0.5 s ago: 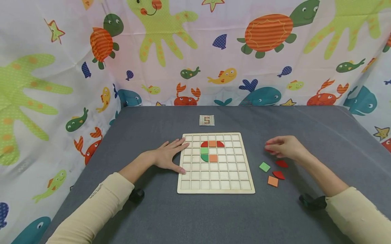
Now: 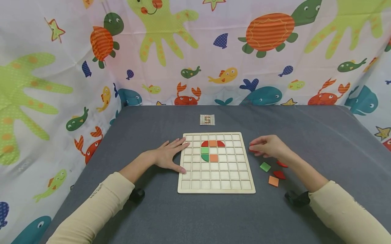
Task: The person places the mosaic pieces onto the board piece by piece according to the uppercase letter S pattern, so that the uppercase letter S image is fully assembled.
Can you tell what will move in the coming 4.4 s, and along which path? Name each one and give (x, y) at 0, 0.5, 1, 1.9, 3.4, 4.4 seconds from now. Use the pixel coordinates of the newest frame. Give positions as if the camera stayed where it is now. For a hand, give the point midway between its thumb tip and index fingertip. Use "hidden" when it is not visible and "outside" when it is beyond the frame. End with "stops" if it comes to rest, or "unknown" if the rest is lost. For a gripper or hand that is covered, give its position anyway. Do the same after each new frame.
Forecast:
red quarter-circle tile: (252, 148) (240, 148) (231, 152) (222, 156) stops
right hand: (251, 146) (239, 148) (231, 152) (222, 154) (221, 156) (241, 140)

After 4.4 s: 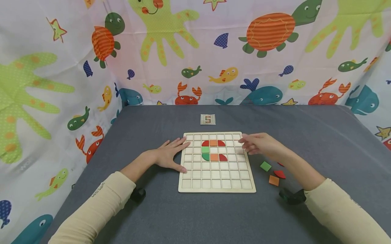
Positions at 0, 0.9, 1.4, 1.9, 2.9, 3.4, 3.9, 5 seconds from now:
light green square tile: (266, 166) (266, 166) (266, 166) (264, 166) (263, 164) (257, 160) (244, 161) (226, 164)
right hand: (241, 140) (262, 147) (263, 158) (262, 165) (262, 164) (257, 158) (245, 158) (227, 162)

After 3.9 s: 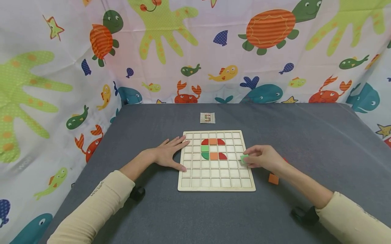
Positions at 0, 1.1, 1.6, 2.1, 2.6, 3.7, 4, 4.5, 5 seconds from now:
light green square tile: (244, 159) (226, 163) stops
right hand: (245, 157) (227, 161) (225, 161) (224, 161) (225, 161) (232, 150) (239, 144) (256, 141) (270, 142)

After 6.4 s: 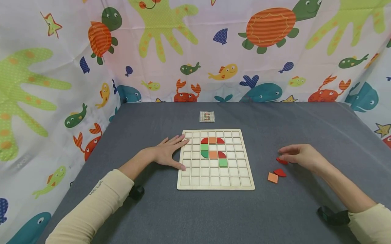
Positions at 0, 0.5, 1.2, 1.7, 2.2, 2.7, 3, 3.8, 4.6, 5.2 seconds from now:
red quarter-circle tile: (282, 161) (281, 159) (283, 159) (283, 152) (277, 149) (275, 149) (272, 151) (261, 171) (259, 171) (257, 171)
right hand: (279, 154) (280, 157) (280, 158) (279, 155) (274, 151) (273, 150) (273, 151) (269, 153) (258, 167) (256, 170)

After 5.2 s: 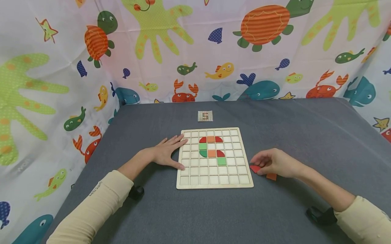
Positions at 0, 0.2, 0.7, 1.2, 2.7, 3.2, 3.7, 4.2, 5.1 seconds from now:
red quarter-circle tile: (255, 169) (254, 168) (253, 168) (255, 170) (232, 165) (225, 167) (222, 169) stops
right hand: (254, 168) (253, 168) (250, 169) (251, 170) (231, 163) (225, 165) (223, 168) (223, 167) (233, 148)

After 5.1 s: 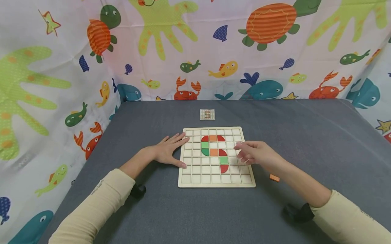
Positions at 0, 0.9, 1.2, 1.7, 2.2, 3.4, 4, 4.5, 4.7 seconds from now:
orange square tile: (274, 178) (274, 178) (274, 178) (274, 178) (272, 175) (277, 170) (265, 163) (253, 159) (245, 158)
right hand: (236, 148) (267, 156) (275, 160) (279, 161) (271, 171) (271, 170) (262, 161) (251, 158) (245, 156)

